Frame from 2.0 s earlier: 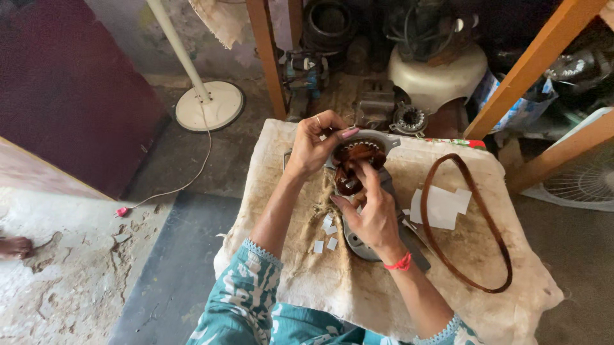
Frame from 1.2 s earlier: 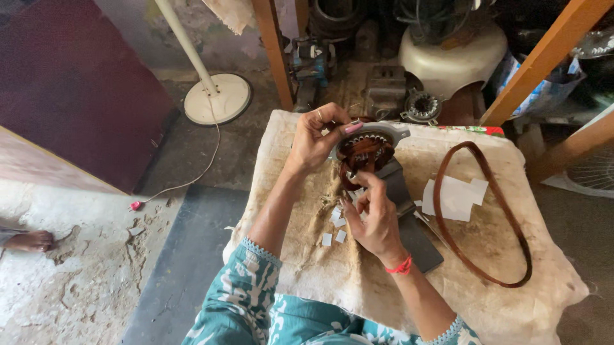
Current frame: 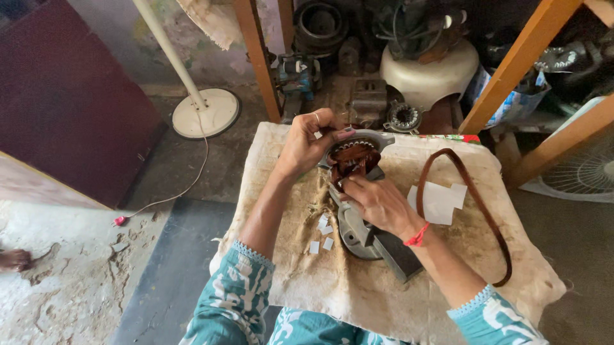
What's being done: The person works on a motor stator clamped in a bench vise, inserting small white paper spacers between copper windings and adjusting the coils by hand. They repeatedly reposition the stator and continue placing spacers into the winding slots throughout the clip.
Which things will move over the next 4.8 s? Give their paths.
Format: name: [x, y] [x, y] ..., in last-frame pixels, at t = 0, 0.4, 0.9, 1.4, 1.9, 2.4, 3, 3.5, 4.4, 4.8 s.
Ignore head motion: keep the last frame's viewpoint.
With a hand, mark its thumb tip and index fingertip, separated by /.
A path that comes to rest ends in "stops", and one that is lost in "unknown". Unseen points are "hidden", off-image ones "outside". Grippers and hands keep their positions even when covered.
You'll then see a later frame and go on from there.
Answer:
motor stator with copper windings: [354, 156] [354, 155] [354, 154] [356, 153] [362, 146] [361, 146] [352, 160] stops
left hand: [348, 134]/[340, 134] [342, 134]/[337, 135] [341, 137]/[339, 132] [344, 136]/[341, 133] [363, 124]/[354, 121] [367, 117]/[358, 112] [347, 145]/[341, 133] [327, 146]/[329, 154] [319, 182]/[318, 174] [346, 170]/[354, 143]
right hand: [347, 198]/[346, 188] [349, 198]/[361, 193] [349, 196]/[360, 189] [351, 201]/[364, 176] [397, 160]/[410, 136] [372, 117]/[367, 108] [359, 132]/[353, 123] stops

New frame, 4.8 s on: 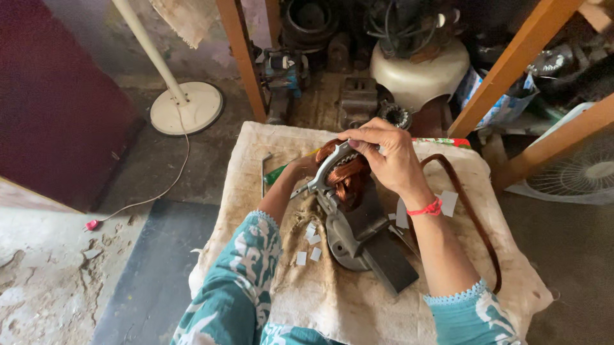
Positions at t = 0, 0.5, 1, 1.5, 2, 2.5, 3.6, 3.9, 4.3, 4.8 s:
left hand: [335, 175]/[343, 148] [344, 151]/[351, 141] [340, 147]/[347, 143] [341, 154]/[346, 147] [329, 147]/[326, 146] [322, 157]/[326, 144] [336, 211]/[341, 197] [344, 209]/[349, 202] [335, 193]/[347, 205] [329, 200]/[343, 196]
right hand: [350, 139]/[341, 132] [352, 139]/[344, 130] [350, 140]/[342, 132] [356, 142]/[349, 128] [351, 249]/[387, 203] [343, 244]/[387, 207] [351, 209]/[366, 199] [350, 215]/[362, 199] [354, 198]/[360, 198] [355, 210]/[359, 206]

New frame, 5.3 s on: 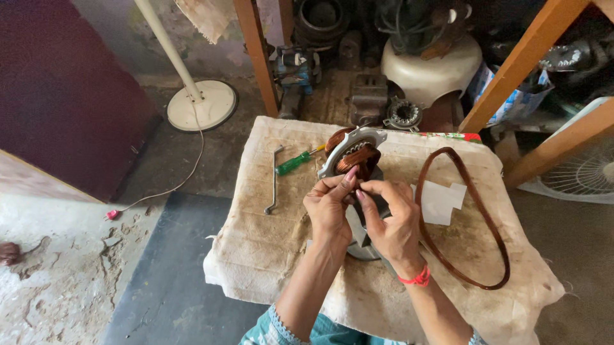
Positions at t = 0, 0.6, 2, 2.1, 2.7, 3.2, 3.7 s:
left hand: [350, 177]/[350, 174] [351, 180]/[340, 177] [351, 193]/[333, 186] [327, 183]/[314, 179] [316, 153]/[332, 132] [317, 147]/[333, 127] [337, 208]/[320, 191]
right hand: [361, 193]/[364, 186] [362, 191]/[364, 171] [364, 190]/[364, 183] [366, 194]/[364, 185] [363, 186]/[364, 174] [358, 189]/[358, 169] [363, 192]/[364, 184]

